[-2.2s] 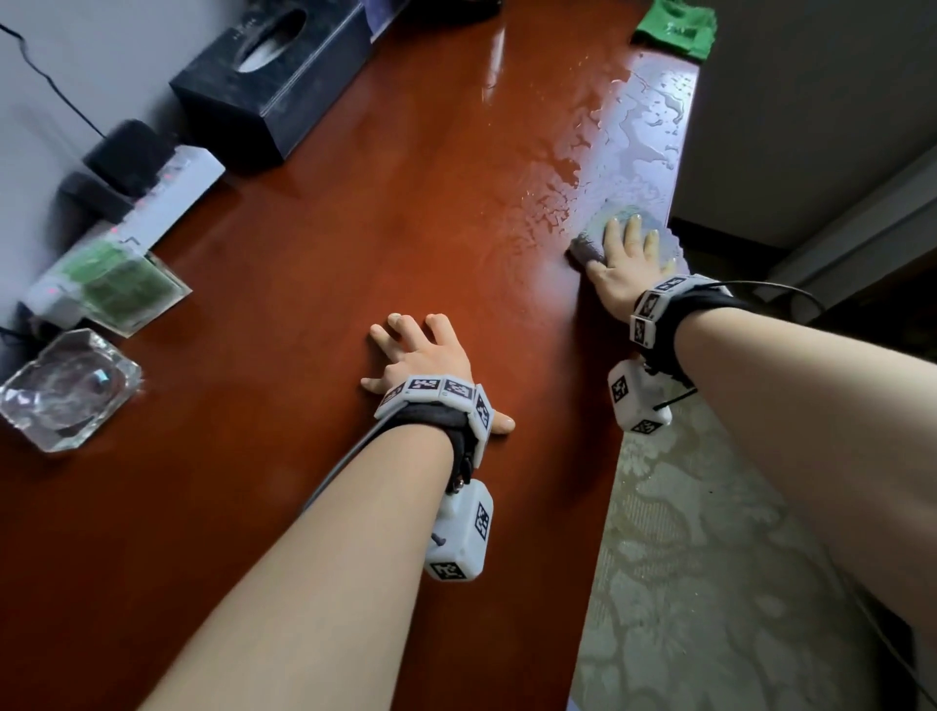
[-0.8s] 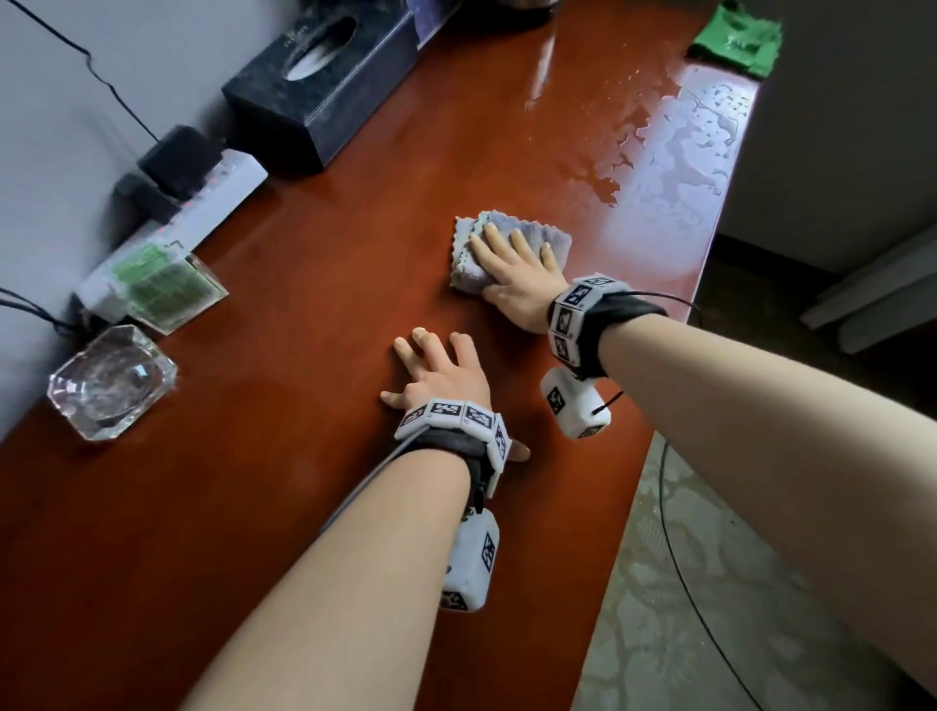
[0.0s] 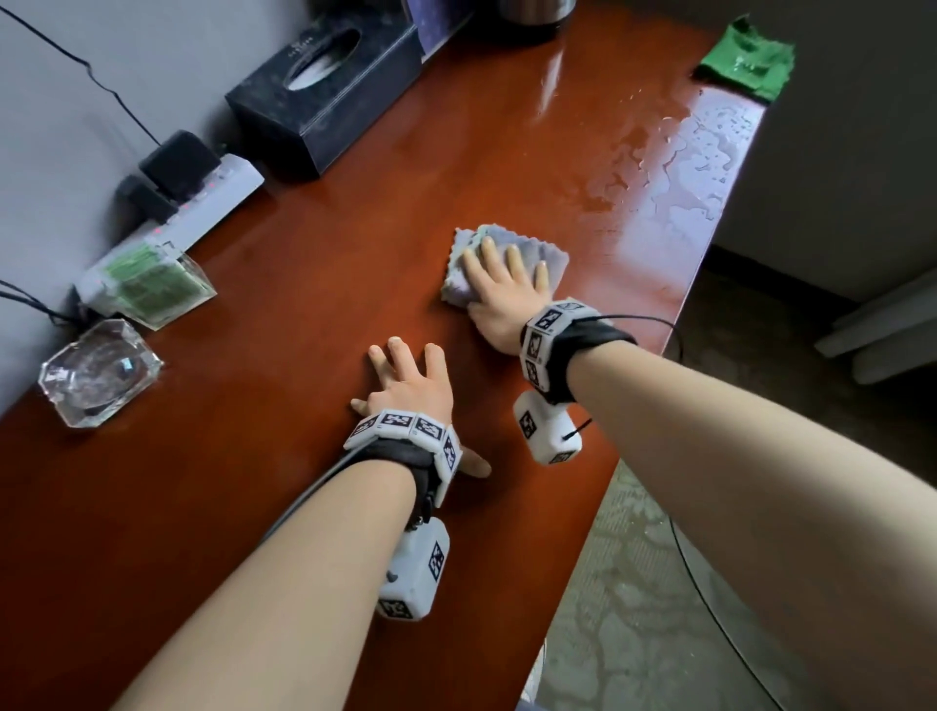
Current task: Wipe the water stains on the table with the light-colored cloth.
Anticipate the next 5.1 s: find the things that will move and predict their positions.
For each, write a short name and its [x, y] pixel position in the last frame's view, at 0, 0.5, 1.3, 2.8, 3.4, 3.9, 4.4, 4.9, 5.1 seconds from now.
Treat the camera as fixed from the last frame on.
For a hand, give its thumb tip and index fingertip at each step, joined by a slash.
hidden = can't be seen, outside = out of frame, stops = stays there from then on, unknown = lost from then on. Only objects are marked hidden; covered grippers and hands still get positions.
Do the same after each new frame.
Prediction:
light purple and pale green cloth: [504, 265] [617, 259] [519, 314] [423, 481] [321, 529] [481, 535] [581, 405] [645, 248] [658, 206]
left hand: [493, 474]/[429, 354] [493, 471]/[430, 351] [361, 491]/[325, 379] [269, 588]/[260, 455] [243, 606]/[225, 493] [365, 569]/[351, 477] [503, 428]/[491, 359] [583, 323]/[551, 247] [580, 327]/[546, 248]
right hand: [481, 305]/[469, 251] [590, 289]/[595, 241] [485, 346]/[489, 298] [404, 524]/[380, 465] [300, 582]/[271, 518] [430, 570]/[437, 500] [539, 433]/[566, 376] [610, 275]/[626, 227] [627, 233]/[641, 190]

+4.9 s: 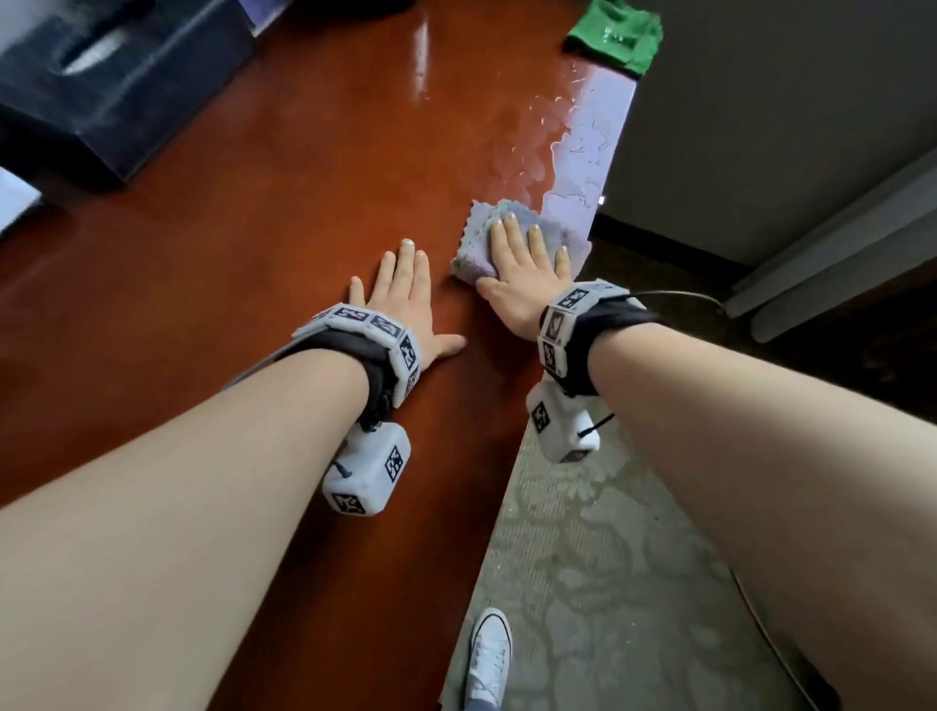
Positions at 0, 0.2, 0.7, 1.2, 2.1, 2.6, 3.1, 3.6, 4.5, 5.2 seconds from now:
light purple and pale green cloth: [520, 245] [531, 196] [519, 262] [523, 182] [569, 122] [568, 153] [546, 154] [527, 119] [497, 143] [492, 169]
left hand: [462, 335]/[418, 252] [460, 340]/[414, 253] [463, 339]/[415, 249] [465, 343]/[418, 245] [506, 259]/[455, 175] [504, 260]/[455, 175] [506, 260]/[455, 174] [504, 259]/[455, 175] [505, 259]/[454, 178] [508, 254]/[428, 172]
right hand: [485, 278]/[499, 223] [502, 229]/[514, 179] [485, 304]/[494, 243] [495, 220]/[508, 167] [536, 160]/[544, 111] [542, 194]/[543, 139] [540, 195]/[520, 138] [510, 157]/[499, 106] [488, 186]/[459, 137] [473, 220]/[451, 164]

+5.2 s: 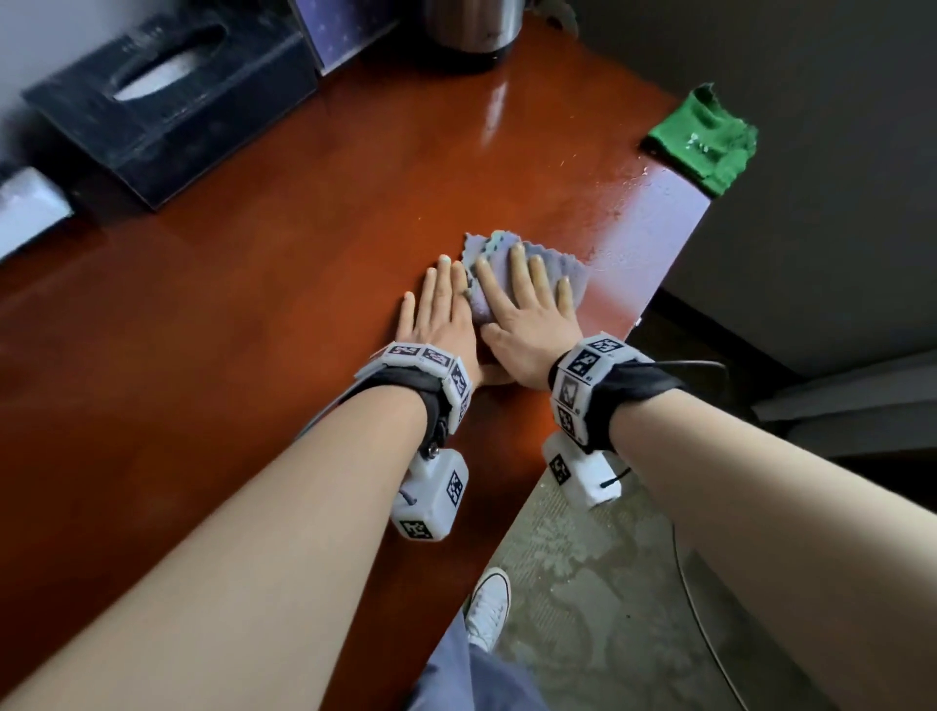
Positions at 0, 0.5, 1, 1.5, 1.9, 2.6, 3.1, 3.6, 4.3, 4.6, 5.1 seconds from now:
light purple and pale green cloth: [523, 276] [613, 255] [559, 305] [554, 327] [540, 329] [604, 283] [614, 234] [642, 193] [655, 197] [560, 225] [574, 188]
left hand: [518, 368]/[455, 263] [523, 370]/[458, 266] [517, 380]/[485, 252] [537, 316]/[506, 304] [491, 324]/[478, 235] [515, 335]/[494, 217] [517, 335]/[494, 219] [519, 333]/[495, 223] [521, 334]/[495, 229] [507, 300]/[496, 224] [499, 275]/[495, 222]
right hand: [490, 324]/[482, 259] [572, 288]/[582, 231] [553, 297]/[535, 295] [605, 304]/[593, 291] [521, 364]/[534, 311] [566, 316]/[594, 265] [576, 265]/[599, 215] [609, 222]/[628, 175] [646, 235]/[635, 185] [514, 273]/[524, 214] [547, 223]/[555, 175]

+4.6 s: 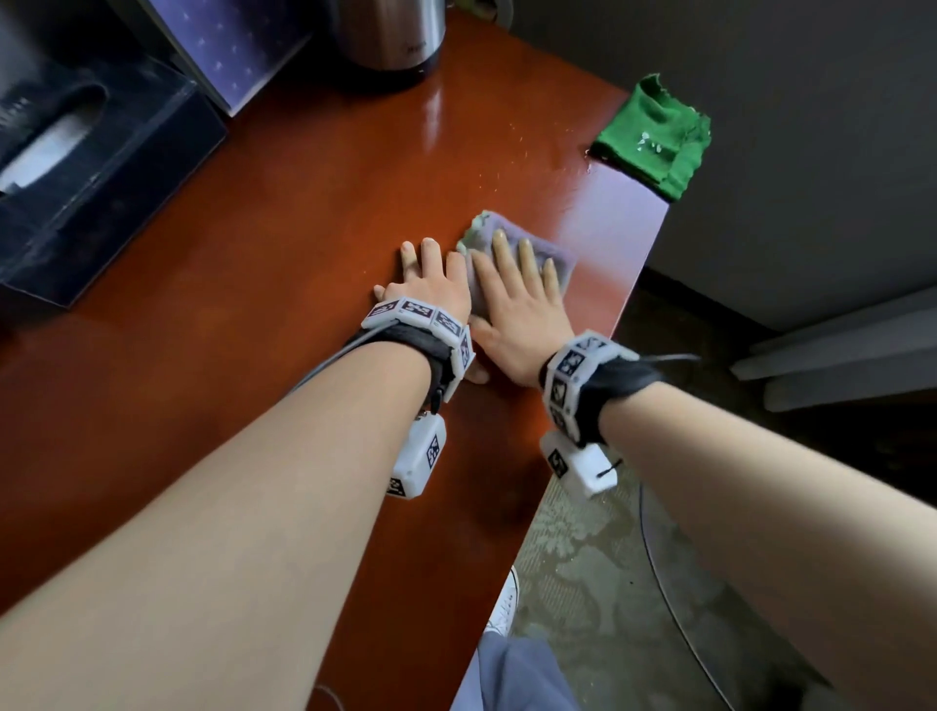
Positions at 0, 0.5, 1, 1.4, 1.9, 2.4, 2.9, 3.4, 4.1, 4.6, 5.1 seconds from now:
light purple and pale green cloth: [515, 259] [525, 212] [534, 218] [543, 253] [510, 167] [506, 122] [524, 112] [529, 174] [550, 190] [567, 181] [543, 192]
left hand: [470, 342]/[448, 263] [459, 317]/[447, 260] [485, 383]/[447, 265] [504, 335]/[440, 206] [498, 278]/[432, 156] [515, 276]/[428, 153] [517, 268]/[427, 150] [510, 278]/[428, 150] [513, 275]/[430, 150] [514, 274]/[429, 149] [507, 255]/[426, 159]
right hand: [474, 316]/[476, 250] [502, 253]/[504, 199] [510, 262]/[510, 203] [522, 302]/[511, 236] [476, 210]/[477, 152] [486, 168]/[483, 105] [515, 159]/[509, 82] [536, 223]/[501, 153] [532, 224]/[534, 165] [537, 211]/[549, 162] [508, 229]/[518, 172]

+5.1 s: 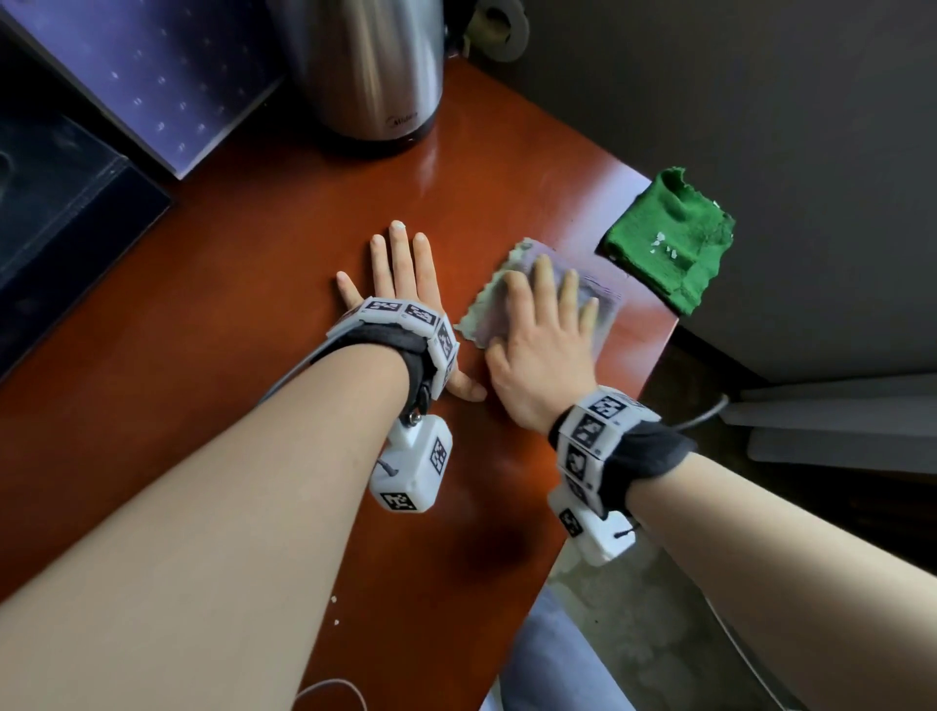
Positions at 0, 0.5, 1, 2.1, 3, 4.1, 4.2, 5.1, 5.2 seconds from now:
light purple and pale green cloth: [539, 301] [512, 289] [479, 161] [326, 602] outside outside outside outside outside
left hand: [493, 360]/[409, 242] [459, 301]/[408, 234] [497, 360]/[412, 235] [219, 584]/[186, 515] outside outside outside outside outside
right hand: [495, 340]/[514, 271] [473, 331]/[479, 260] [445, 201]/[444, 133] [324, 676]/[261, 619] outside outside unknown

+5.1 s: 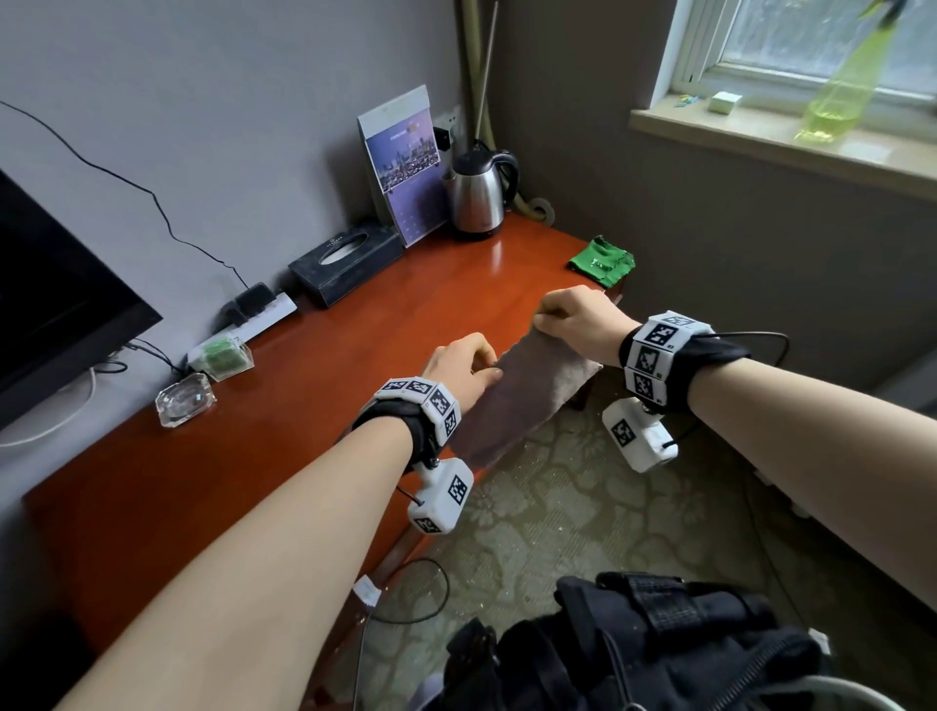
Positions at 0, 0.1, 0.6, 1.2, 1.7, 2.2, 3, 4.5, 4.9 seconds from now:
light purple and pale green cloth: [524, 393] [517, 402] [467, 395] [393, 286] [415, 356] [421, 374] [419, 356] [473, 377] [433, 342]
left hand: [498, 367]/[491, 367] [496, 370]/[488, 373] [413, 388]/[389, 400] [338, 284]/[355, 284] [404, 406]/[409, 403] [351, 363]/[350, 353] [356, 376]/[369, 367] [398, 436]/[359, 404] [400, 435]/[359, 403]
right hand: [535, 318]/[536, 329] [526, 313]/[528, 325] [511, 316]/[513, 322] [439, 224]/[432, 233] [471, 351]/[474, 356] [435, 319]/[431, 312] [458, 325]/[452, 324] [450, 399]/[450, 370] [410, 366]/[408, 344]

